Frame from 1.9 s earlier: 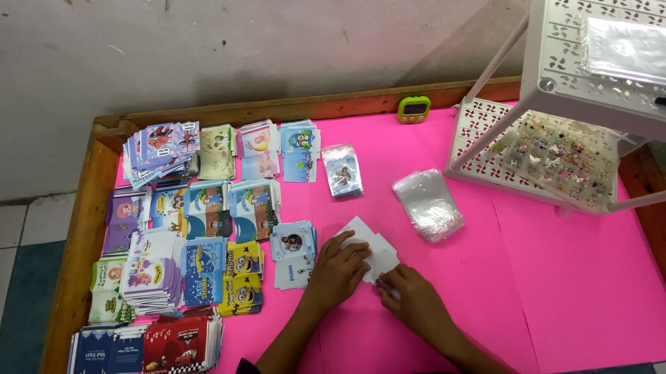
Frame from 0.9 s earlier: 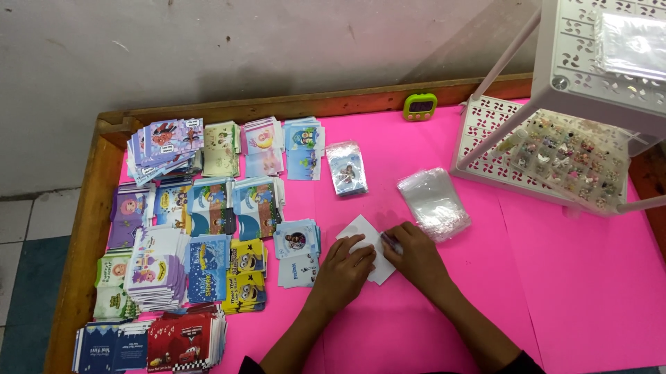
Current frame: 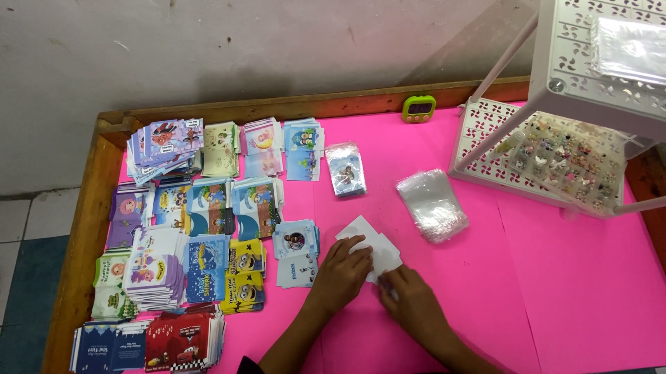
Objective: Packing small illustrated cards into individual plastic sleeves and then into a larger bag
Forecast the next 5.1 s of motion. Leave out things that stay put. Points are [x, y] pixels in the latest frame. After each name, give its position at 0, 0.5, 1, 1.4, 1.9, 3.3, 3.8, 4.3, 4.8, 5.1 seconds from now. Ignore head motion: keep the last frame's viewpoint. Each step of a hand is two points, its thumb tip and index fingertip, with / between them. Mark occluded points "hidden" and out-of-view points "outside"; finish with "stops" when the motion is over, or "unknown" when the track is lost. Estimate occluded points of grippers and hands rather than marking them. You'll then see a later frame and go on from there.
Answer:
small glue stick: [388, 288] [391, 287] [394, 251] [393, 250] [402, 263] [391, 245] [389, 243] [384, 292] [390, 285] [391, 251]
left hand: [369, 264]/[368, 262] [368, 266]/[368, 263] [371, 267]/[369, 263] [371, 267]/[370, 263] [371, 266]/[369, 262] [372, 266]/[365, 253] [371, 264]/[363, 235] [369, 264]/[371, 240] [367, 265]/[368, 241] [368, 265]/[369, 246]
right hand: [380, 291]/[384, 283] [383, 290]/[384, 278] [387, 254]/[391, 244] [387, 253]/[392, 245] [397, 265]/[401, 256] [385, 248]/[390, 239] [382, 247]/[385, 237] [377, 298]/[379, 286] [383, 291]/[385, 279] [385, 255]/[390, 244]

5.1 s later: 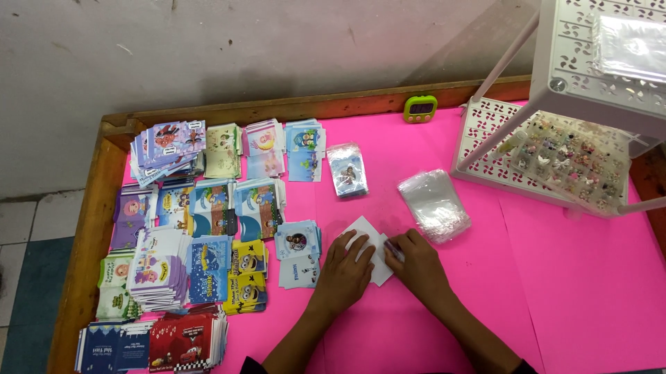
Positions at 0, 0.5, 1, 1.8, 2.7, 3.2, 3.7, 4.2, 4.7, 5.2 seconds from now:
small glue stick: [393, 250] [388, 242] [387, 284] [399, 262] [399, 259] [397, 283] [398, 277] [388, 244] [383, 290] [389, 286]
right hand: [388, 255]/[392, 244] [383, 246]/[386, 237] [385, 289]/[389, 279] [392, 265]/[398, 256] [393, 264]/[399, 254] [389, 287]/[393, 278] [390, 281]/[393, 272] [383, 249]/[387, 239] [383, 292]/[385, 284] [383, 289]/[388, 281]

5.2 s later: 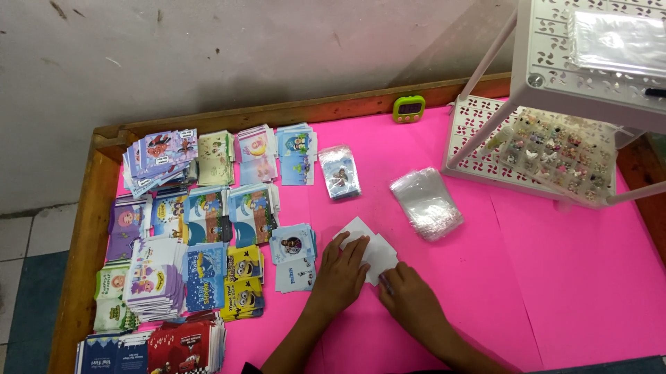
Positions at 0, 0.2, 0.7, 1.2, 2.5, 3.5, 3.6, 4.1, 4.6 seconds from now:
small glue stick: [386, 285] [380, 297] [395, 226] [390, 192] [383, 185] stops
left hand: [367, 266]/[366, 238] [367, 266]/[367, 240] [359, 272]/[377, 250] [388, 286]/[383, 251] [380, 292]/[379, 257] [368, 284]/[377, 258] [367, 283]/[376, 259] [363, 283]/[377, 256] [359, 282]/[378, 256]
right hand: [381, 288]/[385, 280] [373, 302]/[376, 292] [390, 234]/[389, 222] [381, 200]/[389, 188] [386, 281]/[390, 268] [390, 280]/[394, 276] [390, 280]/[393, 276] [392, 278]/[395, 270] [386, 274]/[384, 275]

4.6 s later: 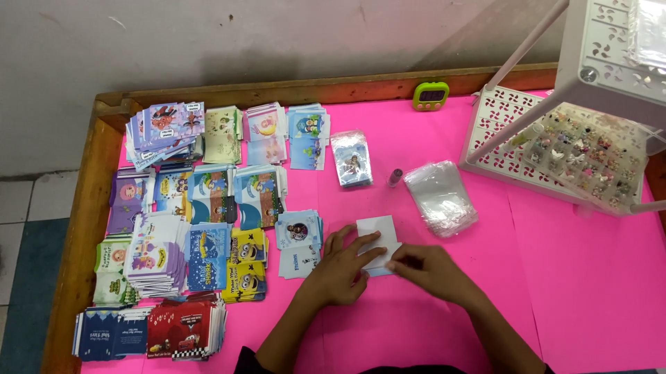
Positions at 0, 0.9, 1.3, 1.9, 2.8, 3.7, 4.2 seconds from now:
white and pale blue illustrated folding card: [380, 245] [377, 243] [379, 246] [380, 241] [381, 245] [388, 260] [387, 264]
left hand: [362, 275]/[383, 250] [362, 276]/[381, 252] [361, 276]/[380, 253] [364, 276]/[383, 251] [364, 276]/[384, 251] [382, 265]/[383, 245] [388, 267]/[387, 241]
right hand: [391, 269]/[388, 269] [378, 279]/[387, 290] [400, 276]/[407, 288] [381, 276]/[386, 288] [407, 272]/[416, 284] [398, 264]/[402, 241] [404, 263]/[401, 247]

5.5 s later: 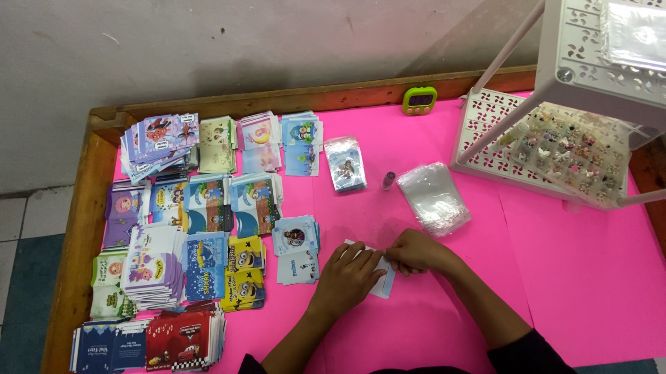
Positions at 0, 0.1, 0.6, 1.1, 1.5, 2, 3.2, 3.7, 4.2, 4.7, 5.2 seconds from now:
white and pale blue illustrated folding card: [378, 271] [378, 271] [381, 272] [380, 276] [381, 290] [379, 293] [382, 286] [383, 285] [376, 286] [377, 294] [367, 287]
left hand: [381, 268]/[378, 252] [381, 268]/[379, 250] [379, 267]/[378, 251] [377, 266]/[376, 253] [374, 263]/[373, 258] [372, 268]/[371, 261] [367, 276]/[364, 274] [375, 270]/[371, 257] [371, 265]/[367, 263] [370, 261]/[369, 260] [359, 254]/[357, 254]
right hand: [386, 255]/[399, 272] [389, 256]/[403, 274] [408, 254]/[415, 276] [396, 265]/[398, 261] [381, 259]/[379, 258] [377, 265]/[379, 265] [386, 255]/[384, 257] [388, 252]/[386, 255] [385, 254]/[378, 254] [379, 265]/[378, 266] [388, 271]/[387, 270]

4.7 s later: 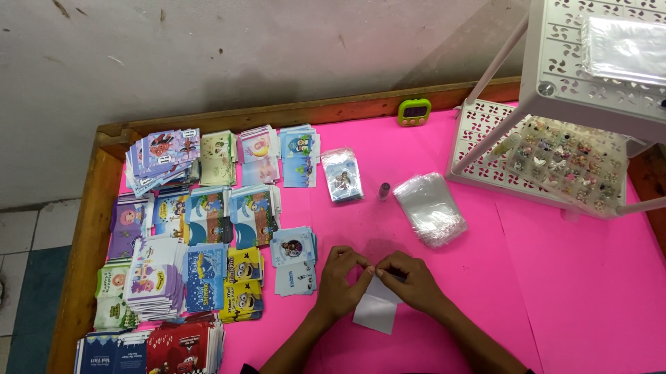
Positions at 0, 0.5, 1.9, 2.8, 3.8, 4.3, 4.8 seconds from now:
white and pale blue illustrated folding card: [378, 304] [367, 297] [366, 290] [373, 250] [383, 253] [380, 249] [390, 280]
left hand: [370, 271]/[369, 270] [358, 264]/[356, 264] [355, 259]/[354, 262] [357, 265]/[352, 236] [370, 269]/[355, 240] [367, 266]/[364, 254] [366, 275]/[371, 267]
right hand: [379, 275]/[379, 276] [388, 280]/[388, 279] [391, 274]/[390, 276] [385, 268]/[386, 259] [379, 274]/[392, 233] [387, 268]/[403, 226] [408, 247]/[397, 237]

